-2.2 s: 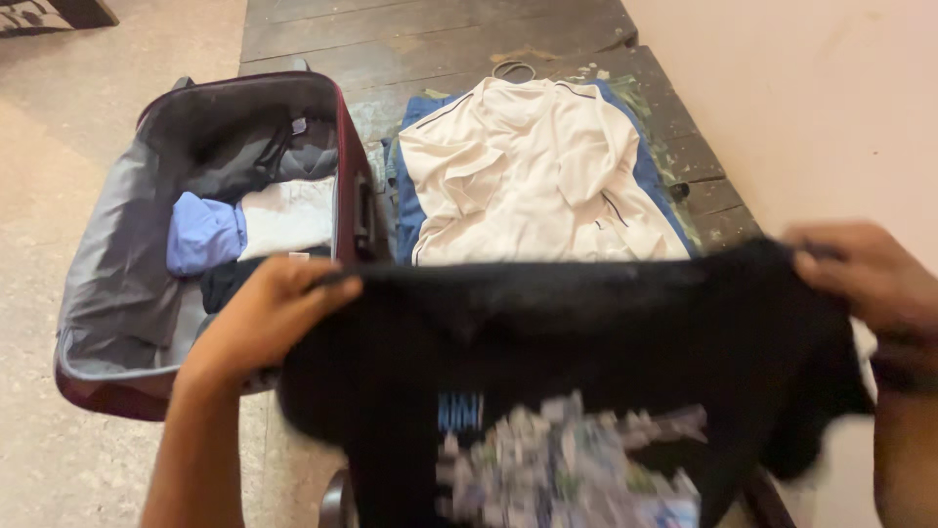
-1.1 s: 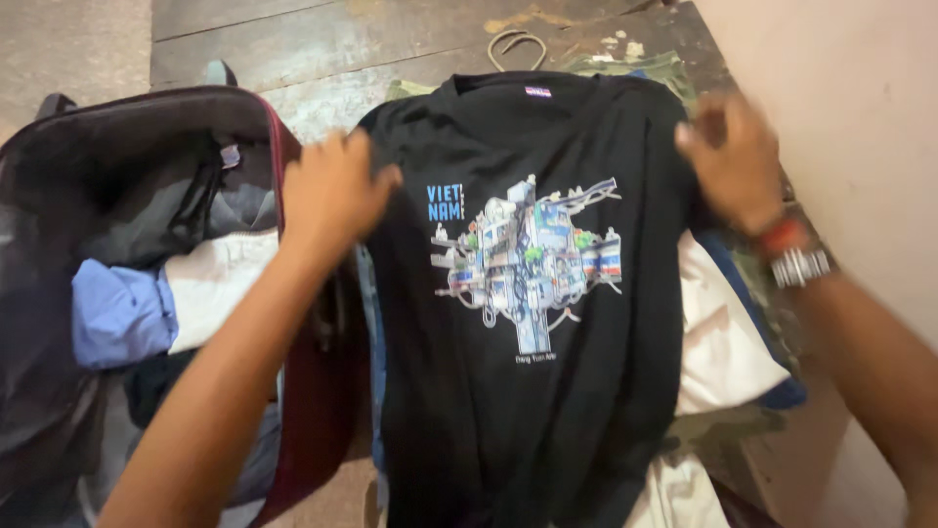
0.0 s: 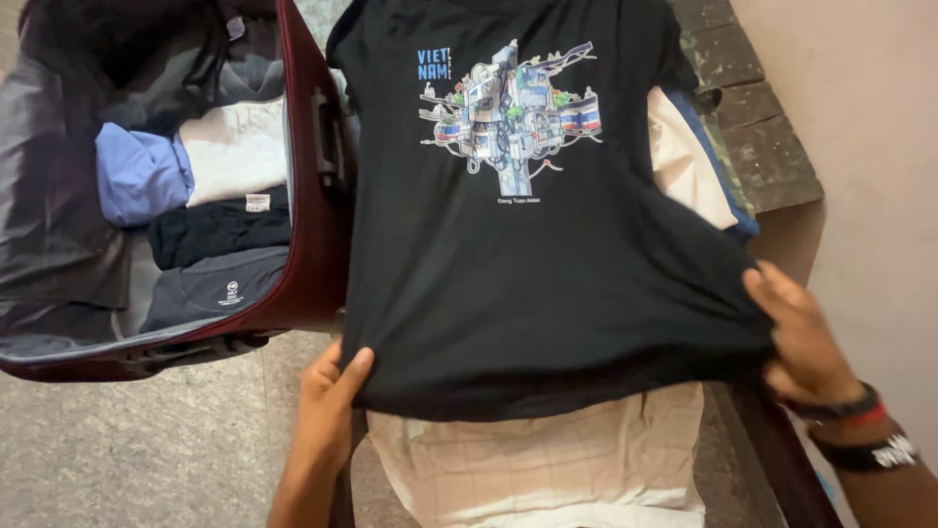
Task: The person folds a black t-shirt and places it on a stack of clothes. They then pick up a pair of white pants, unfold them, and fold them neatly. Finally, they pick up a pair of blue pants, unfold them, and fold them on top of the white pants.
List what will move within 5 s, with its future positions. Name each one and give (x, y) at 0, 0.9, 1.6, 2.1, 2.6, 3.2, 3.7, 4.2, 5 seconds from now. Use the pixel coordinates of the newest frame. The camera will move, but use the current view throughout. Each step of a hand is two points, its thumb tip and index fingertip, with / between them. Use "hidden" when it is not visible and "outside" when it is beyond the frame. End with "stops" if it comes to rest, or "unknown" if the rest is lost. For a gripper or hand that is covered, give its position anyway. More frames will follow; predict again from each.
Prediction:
black printed t-shirt: (516, 198) (534, 204) (531, 200) (531, 200) (533, 230) (529, 232) (530, 201) (530, 201) (531, 209)
left hand: (374, 357)/(384, 336) (481, 252)/(456, 200) (475, 247)/(454, 200) (476, 245)/(455, 200) (474, 245)/(453, 200) (472, 246)/(451, 202) (475, 246)/(454, 199) (492, 75)/(456, 28) (516, 112)/(503, 71)
right hand: (750, 275)/(723, 266) (629, 149)/(652, 109) (604, 154)/(626, 110) (574, 54)/(591, 12) (681, 34)/(682, 49) outside (590, 35)/(609, 2) (590, 33)/(609, 2) (539, 105)/(535, 60)

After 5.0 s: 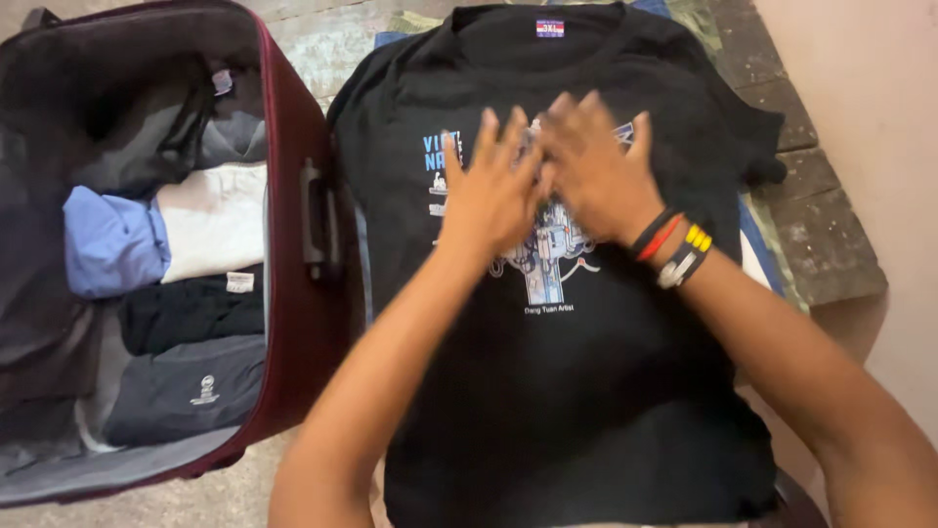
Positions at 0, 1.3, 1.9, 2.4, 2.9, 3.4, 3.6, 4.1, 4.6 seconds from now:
black printed t-shirt: (551, 286) (549, 285) (553, 320) (557, 291) (551, 230) (559, 223) (544, 220) stops
left hand: (537, 178)/(523, 129) (413, 458)/(386, 412) outside/(380, 464) (320, 473)/(333, 446) (447, 353)/(405, 301) (511, 330)/(486, 273) (444, 323)/(404, 273) (419, 316)/(379, 276) (561, 321)/(556, 261)
right hand: (564, 167)/(561, 116) (727, 396)/(729, 398) (805, 494)/(791, 476) (927, 371)/(901, 364) (708, 301)/(731, 260) (598, 312)/(601, 255) (652, 289)/(671, 233) (619, 314)/(621, 259) (639, 291)/(654, 238)

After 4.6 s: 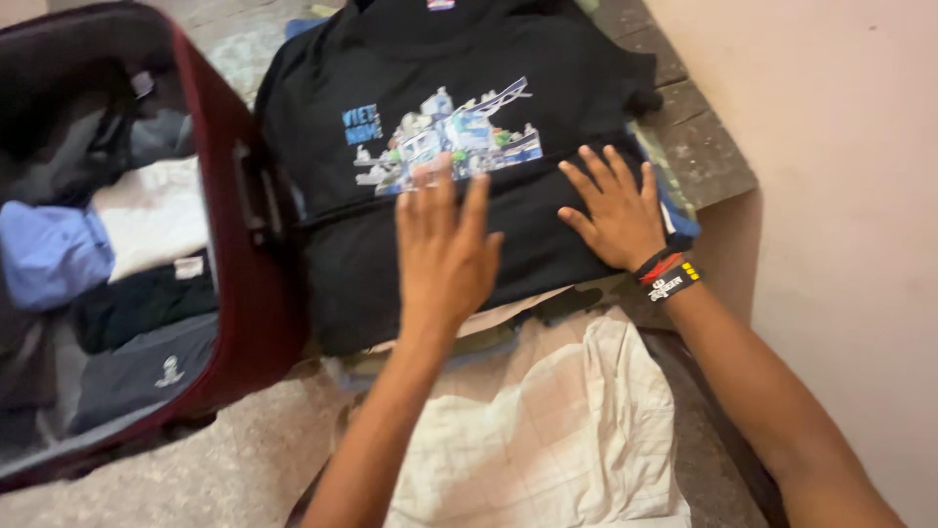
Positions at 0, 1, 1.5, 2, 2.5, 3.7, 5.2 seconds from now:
left hand: (491, 242)/(473, 182) (552, 223)/(532, 175) (556, 224)/(533, 176) (555, 222)/(531, 179) (426, 120)/(404, 104) (421, 117)/(395, 70) (403, 120)/(354, 69)
right hand: (561, 214)/(566, 166) (624, 75)/(655, 73) (522, 72)/(542, 12) (478, 120)/(478, 71) (471, 122)/(472, 74) (469, 121)/(471, 73) (471, 124)/(477, 68)

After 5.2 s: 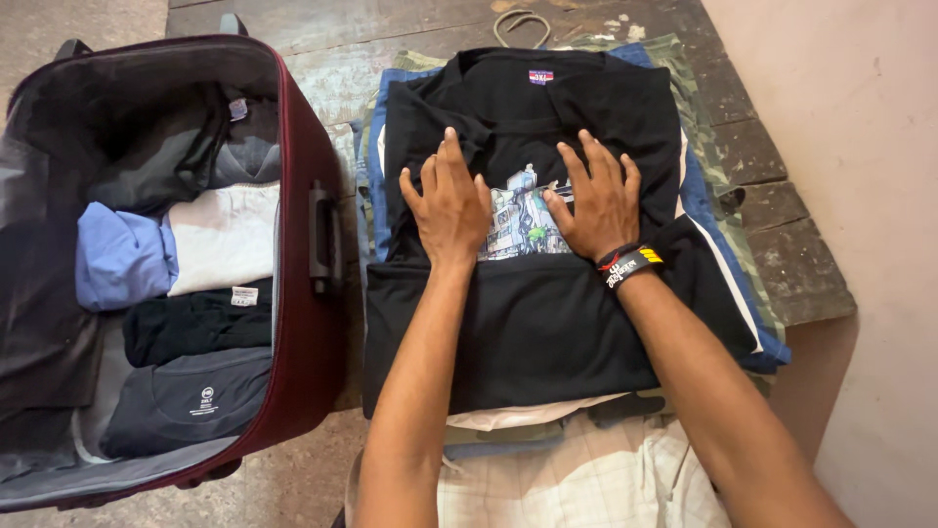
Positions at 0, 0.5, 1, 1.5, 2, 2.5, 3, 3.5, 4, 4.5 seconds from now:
black printed t-shirt: (533, 227) (532, 228) (538, 217) (533, 212) (530, 215) (526, 218) (531, 221) (521, 248) stops
left hand: (481, 180)/(447, 129) (468, 170)/(460, 143) (460, 135)/(457, 131) (494, 147)/(471, 106) (485, 152)/(475, 114) (482, 161)/(469, 119) (490, 173)/(476, 123) (232, 189)/(221, 187) (204, 251)/(183, 279) (189, 262)/(187, 266)
right hand: (548, 195)/(565, 143) (550, 188)/(597, 126) (547, 158)/(556, 118) (510, 158)/(520, 102) (511, 159)/(521, 104) (509, 164)/(518, 112) (508, 164)/(516, 114) (425, 256)/(427, 216) stops

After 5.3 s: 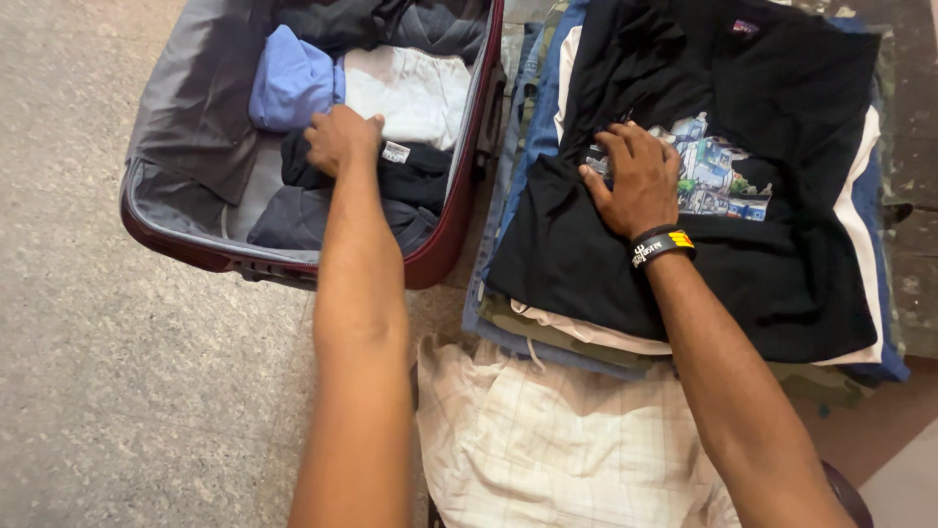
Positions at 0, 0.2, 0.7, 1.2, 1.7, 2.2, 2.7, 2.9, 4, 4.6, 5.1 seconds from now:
white pants: (407, 95) (407, 96) (413, 91) (403, 87) (386, 77) outside (720, 355) (759, 316) (748, 214) (684, 212) (671, 182)
left hand: (380, 118)/(349, 123) (357, 116)/(340, 111) (373, 53)/(366, 54) (379, 61)/(347, 100) (358, 62)/(318, 89) outside (694, 266)/(684, 254) (705, 229)/(692, 212) (774, 271)/(797, 220) (539, 192)/(534, 188) (532, 149)/(515, 107)
right hand: (583, 171)/(601, 135) (584, 172)/(601, 136) (583, 172)/(599, 136) (585, 170)/(602, 134) (586, 170)/(604, 133) (623, 155)/(641, 101) (819, 279)/(775, 237) (835, 269)/(787, 230) (775, 241)/(774, 206) (777, 242)/(782, 205) (772, 219)/(794, 168)

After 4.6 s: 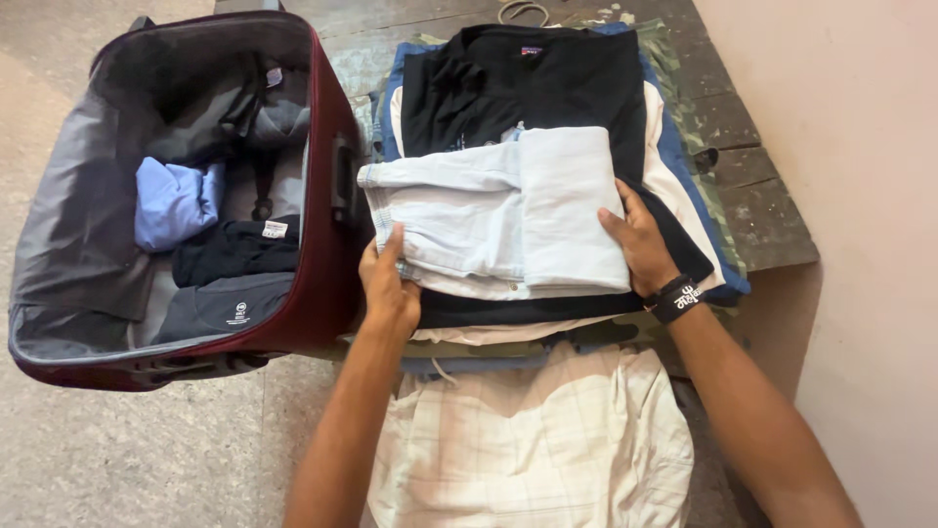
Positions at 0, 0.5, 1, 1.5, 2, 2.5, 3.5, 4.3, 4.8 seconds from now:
white pants: (506, 210) (466, 189) (404, 209) (397, 211) (440, 212) (442, 209) (472, 205) (475, 210) (516, 208)
left hand: (398, 229)/(400, 227) (351, 196)/(332, 167) (299, 219)/(264, 191) (291, 216)/(244, 171) (287, 217)/(246, 174) (287, 218)/(246, 176) (293, 217)/(253, 176) stops
right hand: (599, 212)/(602, 182) (576, 195)/(585, 152) (459, 276)/(473, 217) (450, 267)/(452, 237) (631, 253)/(658, 223) (509, 277)/(510, 231) (560, 245)/(567, 203) (519, 240)/(508, 221) (845, 178)/(914, 164)

